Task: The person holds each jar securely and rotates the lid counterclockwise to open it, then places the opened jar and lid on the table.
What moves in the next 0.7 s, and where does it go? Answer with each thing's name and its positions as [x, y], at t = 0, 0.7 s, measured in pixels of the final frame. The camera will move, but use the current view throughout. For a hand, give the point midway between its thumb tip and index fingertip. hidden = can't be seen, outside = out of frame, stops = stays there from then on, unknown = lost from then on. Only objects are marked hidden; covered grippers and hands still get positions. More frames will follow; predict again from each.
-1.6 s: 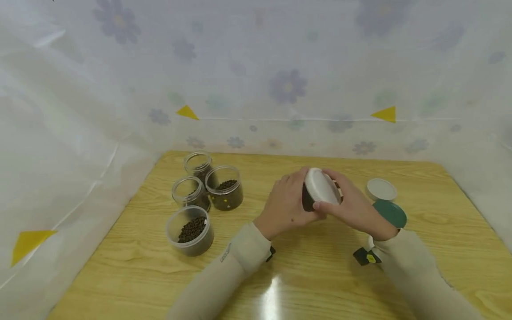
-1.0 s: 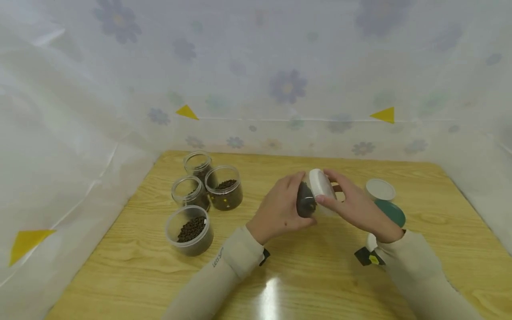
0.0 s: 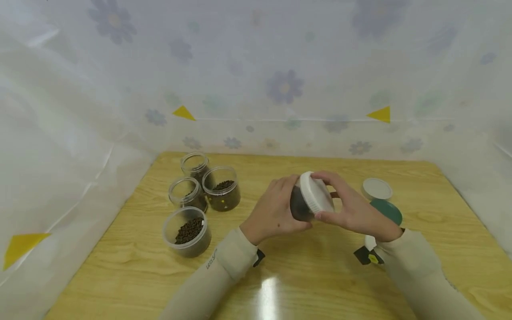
right hand: [316, 193] [321, 183]

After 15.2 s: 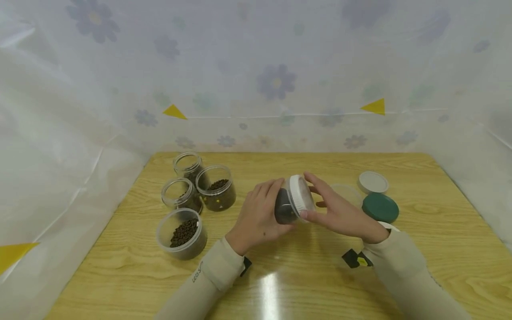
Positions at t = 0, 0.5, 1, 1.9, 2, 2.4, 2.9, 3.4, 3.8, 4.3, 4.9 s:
clear plastic jar of coffee beans: [285, 205] [286, 205] [285, 206] [289, 206] [288, 207] [289, 209] [293, 209] [295, 208] [292, 208] [284, 208] [263, 215]
white ribbed screw lid: [302, 197] [303, 199] [302, 200] [305, 200] [305, 200] [305, 201] [306, 199] [308, 197] [308, 196] [318, 194] [319, 194]
left hand: [292, 204] [293, 203] [293, 204] [296, 204] [295, 204] [297, 205] [304, 203] [305, 201] [300, 203] [287, 207] [266, 213]
right hand: [306, 190] [308, 189] [306, 194] [308, 190] [307, 191] [308, 195] [309, 194] [311, 191] [311, 190] [320, 188] [322, 188]

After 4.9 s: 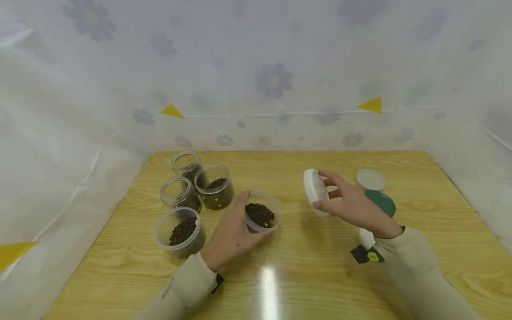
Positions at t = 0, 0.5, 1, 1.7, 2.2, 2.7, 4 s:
clear plastic jar of coffee beans: [261, 213] [241, 211] [240, 211] [236, 211] [234, 210] [230, 212] [235, 208]
white ribbed screw lid: [316, 192] [317, 195] [323, 195] [332, 197] [337, 205] [331, 217] [334, 218]
left hand: [264, 211] [239, 211] [243, 206] [235, 205] [233, 206] [228, 209] [244, 201]
right hand: [319, 186] [319, 189] [324, 189] [333, 190] [337, 205] [332, 216] [338, 224]

